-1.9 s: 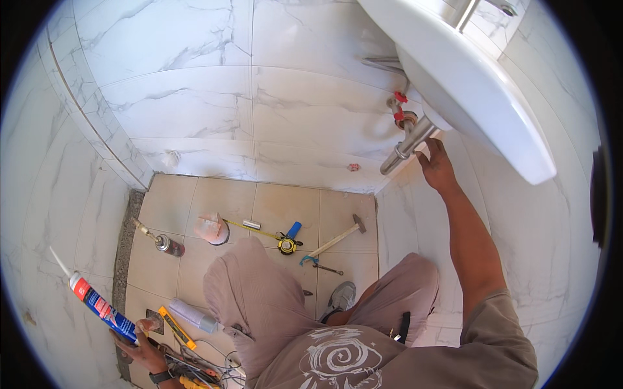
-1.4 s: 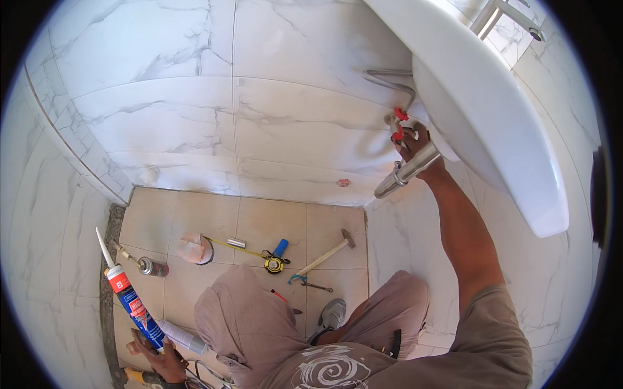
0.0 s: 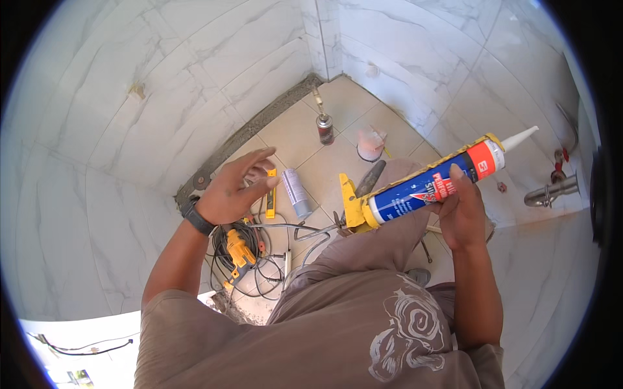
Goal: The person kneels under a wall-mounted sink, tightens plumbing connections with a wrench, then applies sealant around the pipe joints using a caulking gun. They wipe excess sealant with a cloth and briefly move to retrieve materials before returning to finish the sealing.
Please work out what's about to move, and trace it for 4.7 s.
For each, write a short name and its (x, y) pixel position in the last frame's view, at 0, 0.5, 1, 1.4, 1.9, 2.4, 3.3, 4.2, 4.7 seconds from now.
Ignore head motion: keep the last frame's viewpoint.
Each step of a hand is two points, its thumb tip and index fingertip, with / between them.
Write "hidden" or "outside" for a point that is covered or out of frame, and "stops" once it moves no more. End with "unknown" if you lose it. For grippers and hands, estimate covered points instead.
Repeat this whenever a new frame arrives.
yellow caulking gun with blue sealant tube: (414, 194) (370, 206) (447, 202) (460, 201) (488, 166) (469, 162) (142, 305) outside outside
left hand: (282, 192)/(283, 157) (278, 201)/(277, 196) (327, 227)/(362, 191) (382, 220)/(416, 183) (447, 179)/(458, 156) (476, 129)/(462, 160) (155, 344)/(158, 331) outside outside
right hand: (454, 171)/(438, 168) (405, 164)/(393, 167) (483, 178)/(463, 180) (498, 182)/(481, 184) (518, 156)/(503, 160) (476, 146)/(465, 153) (494, 189)/(484, 181) (301, 254)/(312, 229) (107, 363)/(109, 350)

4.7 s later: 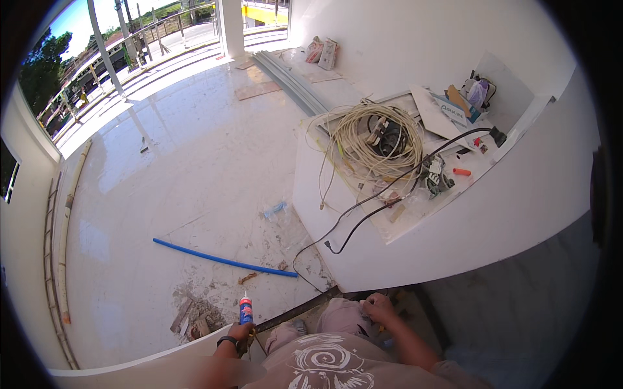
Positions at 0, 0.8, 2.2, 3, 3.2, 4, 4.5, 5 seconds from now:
yellow caulking gun with blue sealant tube: (246, 317) hidden (185, 161) (261, 98) (305, 76) (438, 130) (433, 127) (433, 127)
left hand: (251, 325)/(249, 330) (204, 295)/(205, 305) (194, 160)/(192, 164) (270, 94)/(267, 96) (300, 73)/(304, 69) (411, 76)/(422, 79) (434, 83)/(441, 87) (424, 79)/(429, 81)
right hand: (363, 306)/(367, 304) (304, 239)/(307, 236) (273, 121)/(277, 124) (336, 97)/(339, 102) (354, 83)/(358, 90) (433, 113)/(434, 125) (437, 117)/(444, 124) (477, 151)/(481, 156)

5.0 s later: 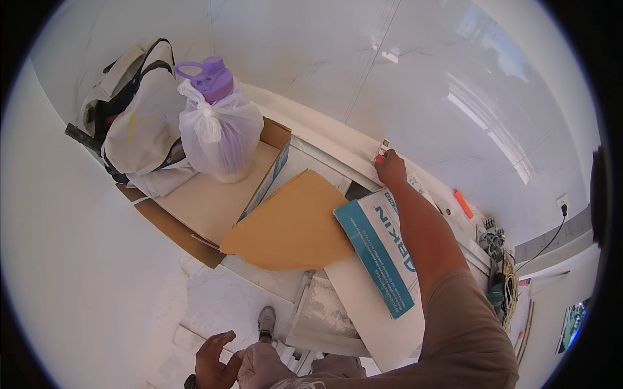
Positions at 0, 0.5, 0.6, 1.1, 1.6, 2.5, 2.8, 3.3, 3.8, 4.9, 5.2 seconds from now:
red and white cigarette pack: (382, 154) (366, 236) (386, 274) (397, 304) (392, 308) (391, 303) (384, 292) (388, 323) (394, 322) (379, 302) (370, 278)
small red and white piece of card: hidden hidden hidden hidden hidden hidden hidden hidden hidden (418, 298) (447, 292)
left hand: (243, 354)/(232, 336) (324, 322)/(315, 281) (368, 304)/(373, 256) (380, 308)/(399, 283) (372, 313)/(387, 296) (383, 317)/(378, 286) (367, 318)/(370, 281) (388, 338)/(393, 308) (391, 326)/(394, 316) (376, 289)/(376, 287) (365, 273)/(354, 262)
right hand: (377, 162)/(387, 155) (393, 227)/(378, 215) (403, 260)/(385, 248) (409, 306)/(406, 286) (408, 312)/(400, 294) (408, 288)/(402, 280) (407, 279)/(400, 274) (401, 314)/(393, 303) (404, 320)/(403, 312) (424, 299)/(425, 291) (454, 291)/(450, 282)

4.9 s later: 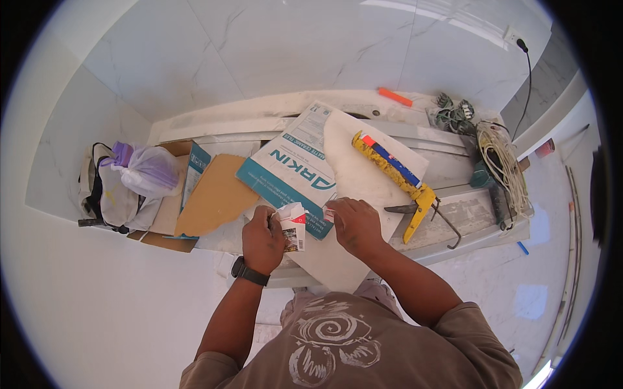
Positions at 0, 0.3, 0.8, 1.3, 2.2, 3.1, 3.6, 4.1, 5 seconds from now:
yellow caulking gun with blue sealant tube: (395, 169) (395, 169) (395, 169) (356, 163) (563, 175) (555, 172) (535, 139) (521, 100) (462, 46)
red and white cigarette pack: (291, 229) (277, 212) (277, 218) hidden hidden hidden hidden hidden hidden
small red and white piece of card: (329, 213) (379, 194) (459, 225) (505, 290) (525, 316) (554, 238) (544, 170) (503, 114) (479, 74)
left hand: (275, 219)/(274, 217) (259, 210)/(254, 205) (384, 189)/(359, 174) (357, 148)/(329, 145) (566, 167)/(560, 154) (552, 168)/(544, 161) (534, 136)/(522, 131) (518, 99)/(509, 97) (462, 46)/(455, 48)
right hand: (339, 212)/(334, 203) (384, 191)/(379, 183) (457, 228)/(452, 222) (506, 290)/(500, 288) (528, 313)/(523, 317) (555, 236)/(553, 238) (543, 169)/(542, 173) (506, 118)/(505, 120) (478, 73)/(480, 79)

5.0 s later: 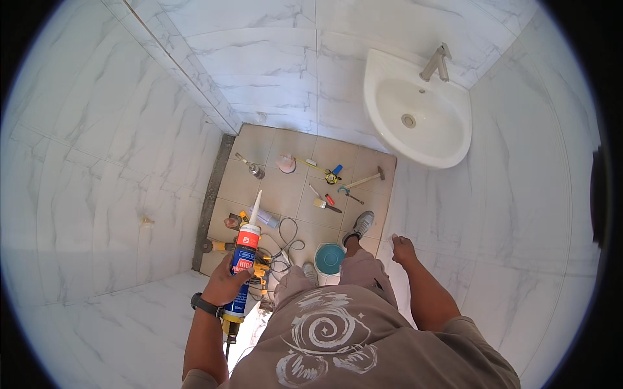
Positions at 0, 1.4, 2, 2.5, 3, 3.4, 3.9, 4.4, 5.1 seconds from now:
yellow caulking gun with blue sealant tube: (239, 279) (320, 144) (346, 152) (357, 148) (363, 144) stops
small red and white piece of card: (394, 238) hidden (357, 207) stops
left hand: (251, 272)/(244, 258) (321, 152)/(324, 135) (348, 159)/(351, 139) (331, 150)/(343, 145) (339, 147)/(342, 142) (339, 145)/(341, 140) (336, 146)/(340, 141) (335, 150)/(339, 144) (337, 153)/(338, 144)
right hand: (392, 238)/(393, 244) (361, 198)/(361, 198) (353, 147)/(349, 146) (369, 133)/(370, 136) (377, 129)/(377, 132) stops

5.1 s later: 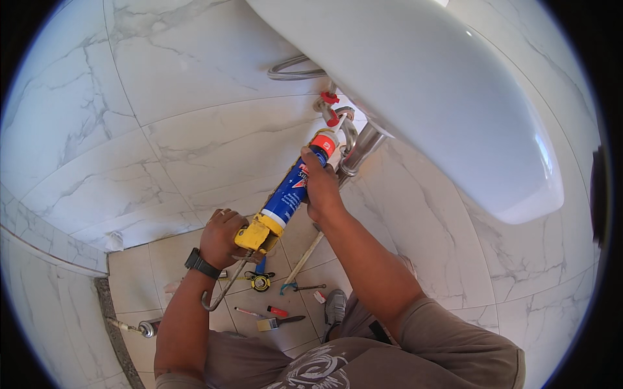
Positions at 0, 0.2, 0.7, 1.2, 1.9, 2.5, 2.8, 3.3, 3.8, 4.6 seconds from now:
yellow caulking gun with blue sealant tube: (290, 193) (290, 192) (284, 193) (280, 193) stops
left hand: (252, 247)/(245, 229) (250, 246)/(244, 229) (245, 243)/(241, 227) (243, 245)/(238, 228) (239, 241)/(233, 227) (232, 235)/(231, 223) (233, 235)/(231, 223) (239, 236)/(244, 211) (234, 236)/(235, 221) (235, 235)/(233, 222)
right hand: (304, 151)/(306, 158) (303, 149)/(306, 159) (301, 149)/(304, 161) (298, 150)/(300, 163) stops

